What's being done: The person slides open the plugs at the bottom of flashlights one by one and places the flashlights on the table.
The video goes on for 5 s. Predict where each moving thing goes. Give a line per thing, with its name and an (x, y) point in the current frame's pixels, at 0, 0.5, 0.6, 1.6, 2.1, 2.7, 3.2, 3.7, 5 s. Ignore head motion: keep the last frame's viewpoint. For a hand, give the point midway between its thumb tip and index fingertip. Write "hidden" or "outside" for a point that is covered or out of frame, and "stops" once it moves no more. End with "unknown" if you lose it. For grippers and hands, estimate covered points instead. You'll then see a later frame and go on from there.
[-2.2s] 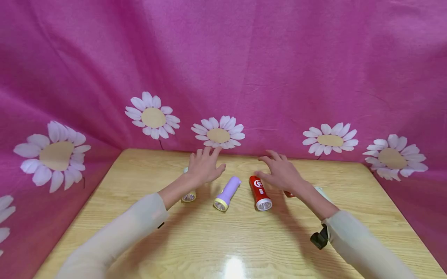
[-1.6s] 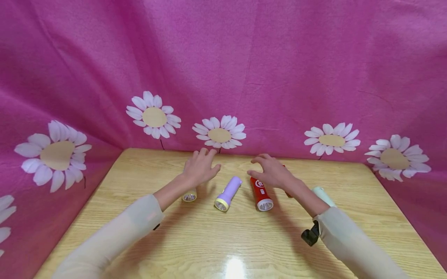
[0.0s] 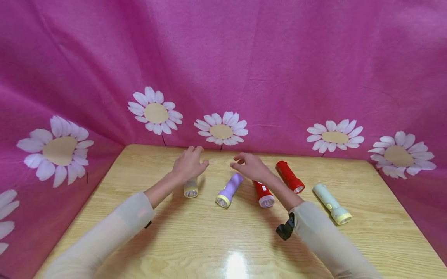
pale green flashlight with yellow rim: (191, 187) (191, 187) (191, 187) (191, 187) (191, 187) (191, 187) (191, 187) (191, 187) (186, 177)
left hand: (209, 155) (204, 155) (203, 155) (194, 157) (189, 157) (190, 158) (189, 160) (188, 161) (191, 165)
right hand: (235, 161) (228, 161) (227, 162) (215, 166) (208, 167) (203, 169) (200, 171) stops

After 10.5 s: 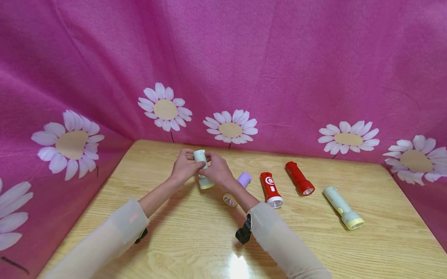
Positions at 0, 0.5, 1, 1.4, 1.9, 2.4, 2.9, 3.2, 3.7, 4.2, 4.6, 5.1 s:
left hand: (203, 157) (204, 156) (202, 151) stops

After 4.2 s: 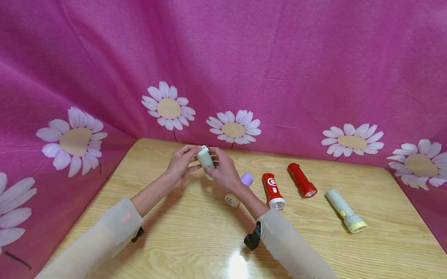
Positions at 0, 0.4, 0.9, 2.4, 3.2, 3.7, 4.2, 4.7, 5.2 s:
left hand: (205, 148) (204, 148) (204, 148) (208, 154) (209, 155) (209, 155) (210, 157) stops

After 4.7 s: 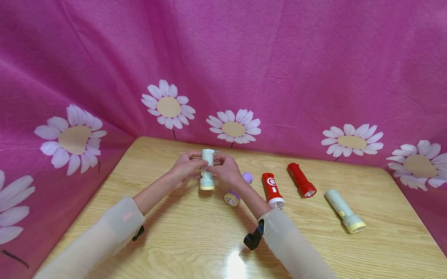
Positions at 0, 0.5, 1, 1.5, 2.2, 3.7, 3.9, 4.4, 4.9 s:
pale green flashlight with yellow rim: (207, 169) (206, 169) (205, 171) (205, 173) (204, 175) stops
right hand: (211, 163) (210, 164) (209, 166) (208, 169) (207, 170) (207, 174) stops

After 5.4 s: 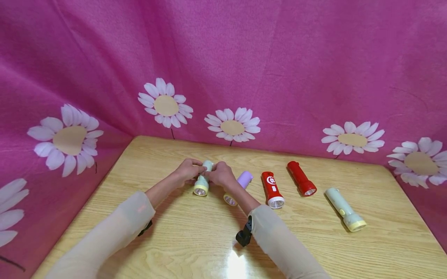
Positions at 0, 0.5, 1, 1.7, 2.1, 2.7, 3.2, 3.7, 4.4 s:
right hand: (209, 174) (210, 174) (210, 174) (211, 174) (213, 169) (224, 162) (233, 165) (242, 171) (248, 179)

